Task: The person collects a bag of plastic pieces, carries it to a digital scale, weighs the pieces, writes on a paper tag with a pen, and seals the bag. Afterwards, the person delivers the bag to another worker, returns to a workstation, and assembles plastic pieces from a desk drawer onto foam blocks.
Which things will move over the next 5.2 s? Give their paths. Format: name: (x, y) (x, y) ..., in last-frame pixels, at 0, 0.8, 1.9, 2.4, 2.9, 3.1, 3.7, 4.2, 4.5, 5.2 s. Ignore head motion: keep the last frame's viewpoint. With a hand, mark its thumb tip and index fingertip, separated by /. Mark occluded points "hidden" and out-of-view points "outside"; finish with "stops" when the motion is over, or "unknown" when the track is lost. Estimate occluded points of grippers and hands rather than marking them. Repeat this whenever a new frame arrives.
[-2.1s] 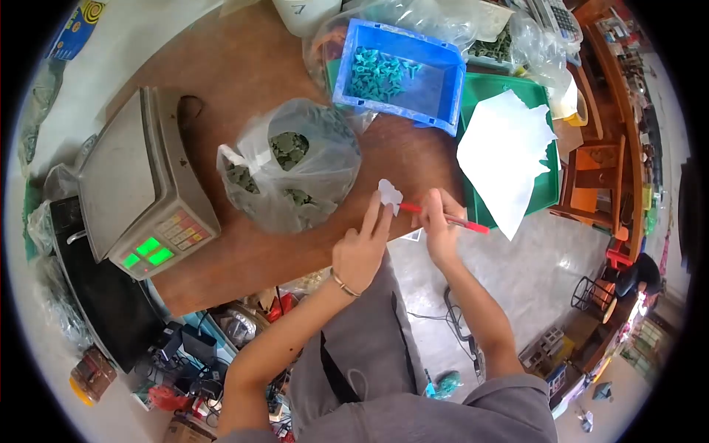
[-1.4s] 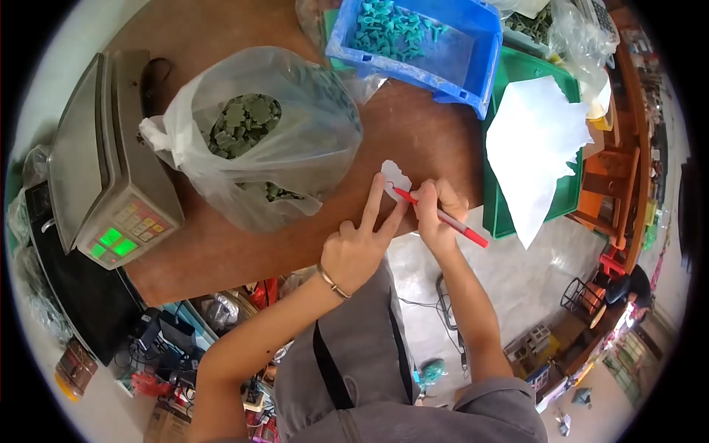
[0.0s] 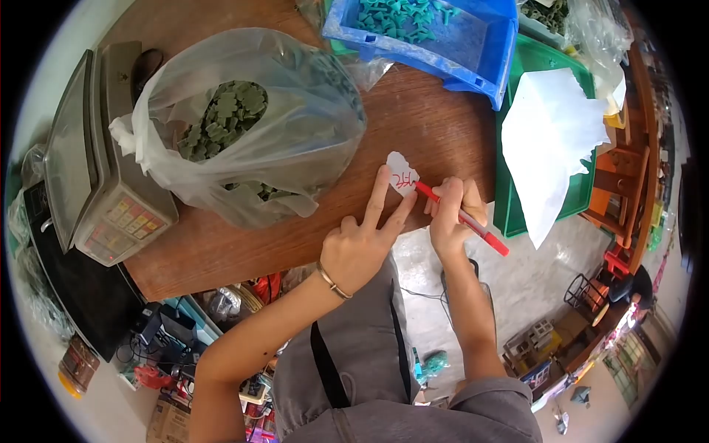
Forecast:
red marker pen: (463, 218) (451, 262) (443, 130) (443, 130) (443, 130) (443, 130) (443, 130) (443, 130) hidden hidden
small white paper tag: (401, 174) (409, 207) (395, 168) (395, 159) (368, 200) hidden hidden hidden hidden hidden
clear plastic bag of dark green pieces: (246, 127) (246, 127) (253, 133) (227, 159) (219, 170) (208, 161) (237, 147) (497, 387) (572, 373) (606, 343)
left hand: (385, 218)/(407, 192) (374, 300)/(383, 185) (216, 177)/(187, 184) (146, 265)/(164, 242) (146, 292)/(158, 272) (150, 299)/(161, 278) (183, 288)/(208, 244) (538, 406)/(547, 388) (579, 395)/(589, 384) (610, 360)/(606, 360)
right hand: (448, 180)/(438, 196) (447, 262)/(417, 290) (405, 183)/(407, 178) (395, 174)/(402, 171) (369, 188)/(376, 180) (197, 258)/(188, 234) (301, 200)/(306, 192) (547, 413)/(554, 410) (583, 398)/(588, 394) (604, 381)/(605, 379)

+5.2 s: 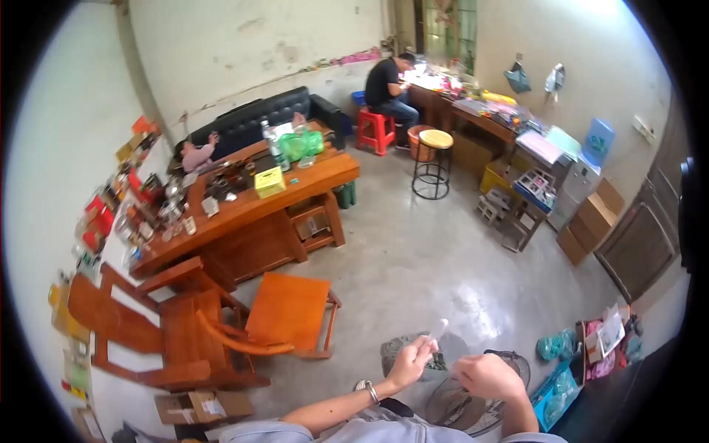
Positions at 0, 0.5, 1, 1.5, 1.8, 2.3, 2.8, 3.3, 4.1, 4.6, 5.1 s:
clear plastic bag of dark green pieces: (408, 357) (509, 257) (570, 182) (609, 188) (627, 194) (632, 189) (630, 182) (631, 185) (645, 197) (665, 211) (665, 201)
metal door: (648, 221) (648, 221) (648, 221) (648, 221) (648, 221) (648, 221) (661, 209) (652, 202) (679, 268) hidden hidden
left hand: (430, 345)/(434, 350) (513, 255)/(516, 254) (581, 172)/(578, 187) (616, 183)/(611, 187) (632, 187)/(628, 193) (633, 183)/(631, 190) (628, 176)/(629, 183) (629, 178)/(630, 185) (650, 198)/(649, 203) (666, 209)/(665, 213) (666, 199)/(666, 202)
right hand: (463, 374)/(458, 370) (519, 233)/(518, 224) (576, 189)/(581, 179) (613, 192)/(611, 191) (629, 196)/(627, 195) (639, 201)/(637, 200) (633, 209)/(632, 212) (636, 211)/(634, 214) (651, 276)/(651, 278) (657, 266)/(656, 268) (670, 216)/(669, 217)

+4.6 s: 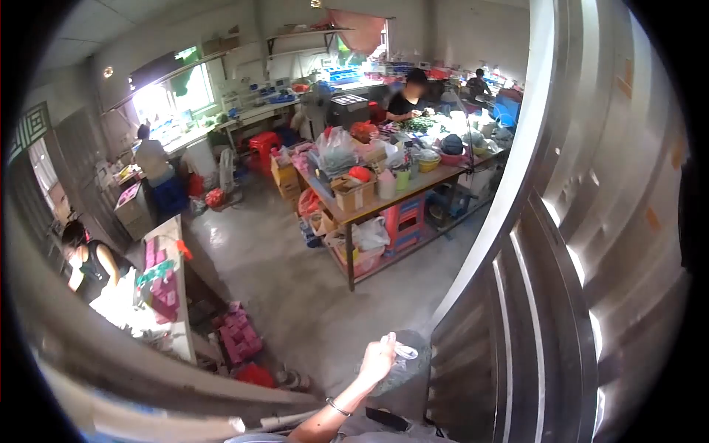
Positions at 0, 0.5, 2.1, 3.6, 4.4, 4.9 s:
clear plastic bag of dark green pieces: (397, 360) (341, 247) (228, 138) (314, 92) (354, 85) (362, 94)
left hand: (393, 334)/(403, 350) (337, 223)/(346, 239) (218, 136)/(219, 140) (314, 92)/(314, 92) (351, 83)/(351, 83) (366, 94)/(365, 94)
right hand: (485, 415)/(485, 414) (400, 256)/(396, 258) unknown

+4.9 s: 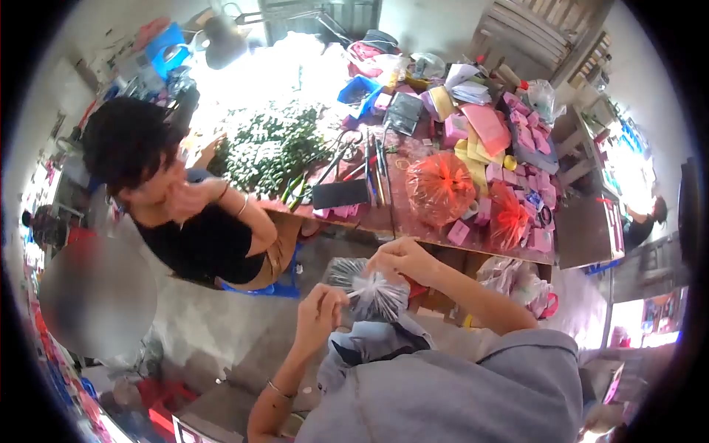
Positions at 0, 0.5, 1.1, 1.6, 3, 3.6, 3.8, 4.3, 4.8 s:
clear plastic bag of dark green pieces: (369, 290) (409, 140) (451, 131) (480, 154) hidden hidden hidden hidden hidden
left hand: (334, 294)/(337, 304) (323, 208)/(328, 209) (302, 239)/(311, 242) (320, 229)/(327, 233) unknown
right hand: (377, 258)/(385, 274) (410, 115)/(418, 125) (468, 99)/(466, 98) (498, 129)/(497, 140) (212, 322)/(214, 324) (115, 355)/(118, 355) (124, 364)/(127, 364) (108, 357)/(110, 358) (108, 369)/(111, 369)

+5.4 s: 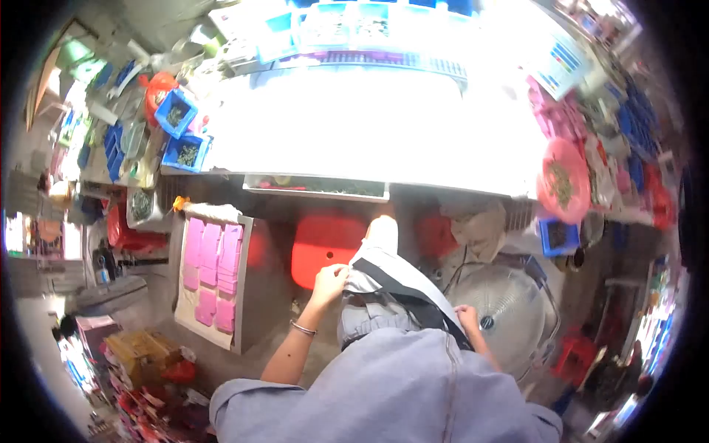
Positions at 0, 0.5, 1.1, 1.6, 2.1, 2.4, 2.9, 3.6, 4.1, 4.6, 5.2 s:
left hand: (345, 268)/(347, 268) (316, 236)/(316, 246) (305, 218)/(306, 227) (291, 216)/(291, 223) (291, 208)/(290, 214) (305, 179)/(302, 186) (305, 190)/(300, 196) (253, 176)/(259, 162) (153, 223)/(135, 195) (141, 261)/(112, 244) (172, 273)/(166, 272)
right hand: (457, 312)/(453, 310) (415, 242)/(417, 243) (399, 211)/(404, 210) (407, 218)/(415, 215) (417, 237)/(424, 237) (417, 210)/(423, 211) (416, 219)/(421, 220) (363, 176)/(358, 163) (302, 176)/(307, 153) (265, 168)/(271, 149) (292, 181)/(287, 182)

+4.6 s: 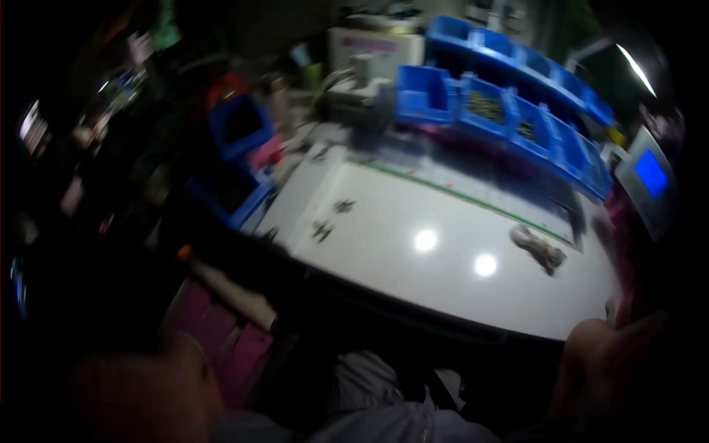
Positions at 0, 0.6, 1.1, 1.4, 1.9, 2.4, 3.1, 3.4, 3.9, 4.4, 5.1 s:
pale pink block: hidden hidden hidden hidden (451, 261) (453, 251) (429, 259) (478, 269) (497, 274) (497, 280) (496, 268)
bright pink block: hidden (153, 357) (165, 349) (158, 325) (430, 259) (428, 250) (414, 264) (463, 272) (483, 273) (484, 272) (479, 269)
white desk drawer: hidden (361, 311) (361, 311) (361, 311) (383, 311) (403, 311) (388, 323) (401, 331) (401, 338) (393, 336) (393, 336)
right hand: (622, 323)/(609, 279) (406, 309)/(395, 307) (423, 329)/(407, 320) (438, 327)/(428, 319) (449, 283)/(463, 245) (439, 271)/(458, 227) (425, 281)/(441, 258) (472, 289)/(484, 270) (483, 288)/(502, 281) (483, 294)/(505, 273) (480, 282)/(504, 269)

